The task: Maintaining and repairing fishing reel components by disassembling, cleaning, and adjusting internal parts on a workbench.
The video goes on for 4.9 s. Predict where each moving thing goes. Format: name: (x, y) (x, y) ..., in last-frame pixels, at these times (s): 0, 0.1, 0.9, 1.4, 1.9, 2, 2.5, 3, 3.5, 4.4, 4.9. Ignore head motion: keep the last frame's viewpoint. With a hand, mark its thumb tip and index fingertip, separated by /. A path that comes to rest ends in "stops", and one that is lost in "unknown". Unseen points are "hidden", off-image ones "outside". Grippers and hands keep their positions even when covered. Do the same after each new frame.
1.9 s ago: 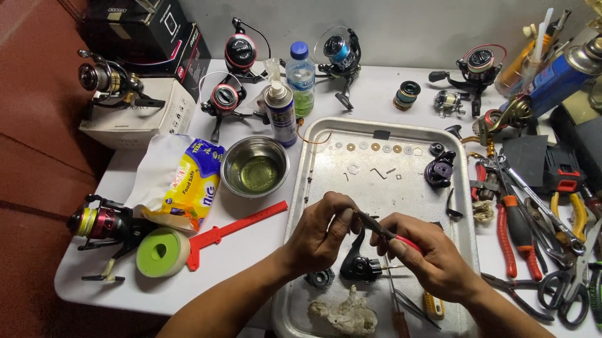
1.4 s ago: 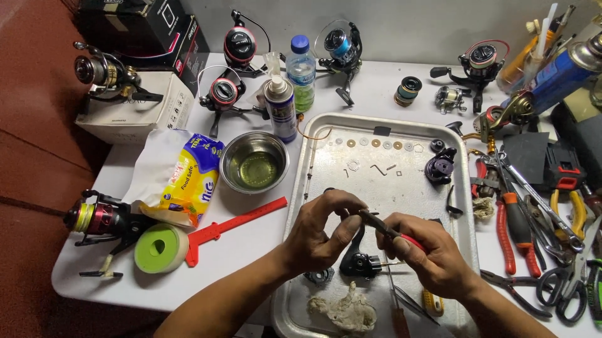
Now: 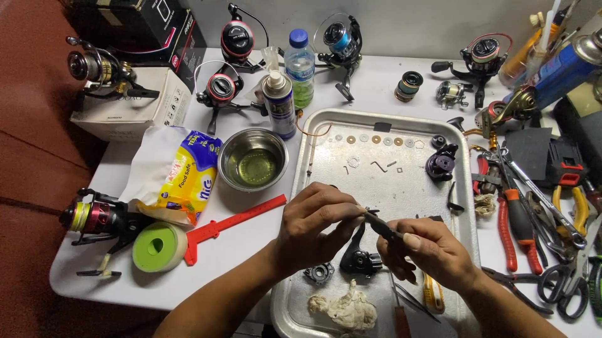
red-handled pliers: (395, 239) (394, 240) (394, 236) (400, 239) (404, 244) (404, 244) (406, 251) (412, 248) (411, 226) (409, 234) (406, 239)
left hand: (361, 215)/(361, 211) (361, 215)/(360, 210) (358, 214)/(361, 211) (355, 217)/(363, 217) (351, 219)/(360, 224) (352, 220)/(359, 226) (355, 224)/(360, 235) (364, 224)/(363, 228) (363, 220)/(363, 215) (371, 227)/(368, 221) (369, 234)/(373, 225)
right hand: (406, 238)/(405, 257) (405, 239)/(399, 258) (406, 235)/(412, 254) (410, 236)/(399, 258) (409, 238)/(410, 266) (410, 239)/(413, 268) (407, 243)/(429, 269) (414, 243)/(416, 268) (423, 225)/(393, 243) (395, 235)/(393, 217) (397, 246)/(387, 227)

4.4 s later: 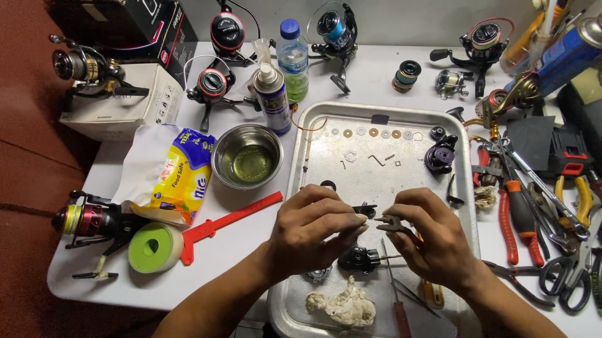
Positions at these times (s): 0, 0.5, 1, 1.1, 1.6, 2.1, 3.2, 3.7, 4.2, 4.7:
red-handled pliers: (406, 230) (402, 235) (402, 238) (402, 238) (398, 238) (397, 241) (387, 270) (385, 268) (392, 252) (393, 253)
left hand: (365, 225)/(362, 219) (363, 233)/(367, 224) (358, 234)/(368, 227) (357, 234)/(367, 227) (352, 233)/(367, 226) (360, 237)/(367, 229) (355, 254)/(367, 257) (359, 248)/(368, 254) (367, 254)/(367, 243) (372, 252)/(372, 242)
right hand: (392, 232)/(389, 213) (393, 243)/(383, 224) (395, 244)/(383, 228) (394, 244)/(382, 228) (392, 246)/(383, 228) (393, 250)/(386, 235) (387, 269)/(394, 276) (389, 266)/(396, 279) (398, 256)/(377, 257) (397, 257)/(374, 255)

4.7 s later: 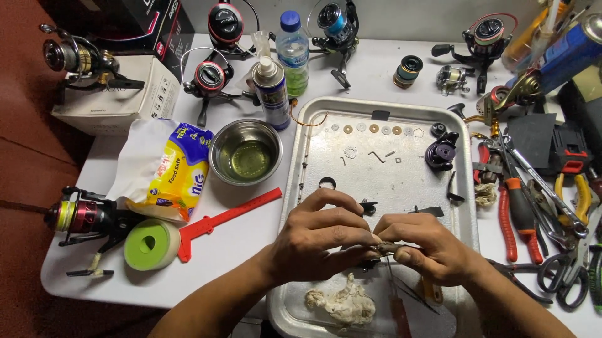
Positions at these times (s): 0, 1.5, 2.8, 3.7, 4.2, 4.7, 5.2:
red-handled pliers: (397, 250) (522, 166) (546, 188) (546, 199) stops
black reel body with shaft: (366, 263) (366, 263) (366, 263) (366, 263) (366, 263) (357, 256) (363, 237)
small metal reel part: (375, 249) hidden hidden (364, 206) hidden hidden hidden
left hand: (375, 249)/(375, 239) (353, 228)/(353, 229) (351, 209)/(352, 208) (358, 205)/(360, 206) (325, 201)/(321, 200) (325, 214)/(317, 206) (353, 209)/(338, 198)
right hand: (400, 254)/(375, 251) (513, 164)/(514, 159) (531, 188)/(552, 171) (372, 203)/(365, 196) (379, 203)/(379, 196) (375, 274)/(364, 240) (374, 257)/(374, 226)

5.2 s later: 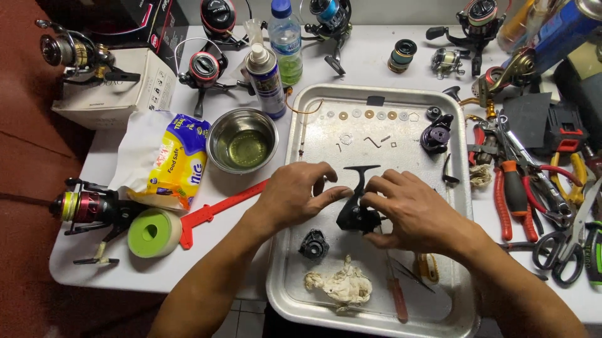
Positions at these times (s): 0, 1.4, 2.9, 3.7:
black reel body with shaft: (357, 216) (348, 200) (349, 199) (337, 197)
left hand: (348, 191)/(334, 182) (333, 190)/(366, 174) (343, 215)/(375, 166) (324, 208)/(367, 152)
right hand: (370, 239)/(370, 208) (358, 223)/(376, 186) (367, 216)/(378, 176) (400, 175)/(397, 156)

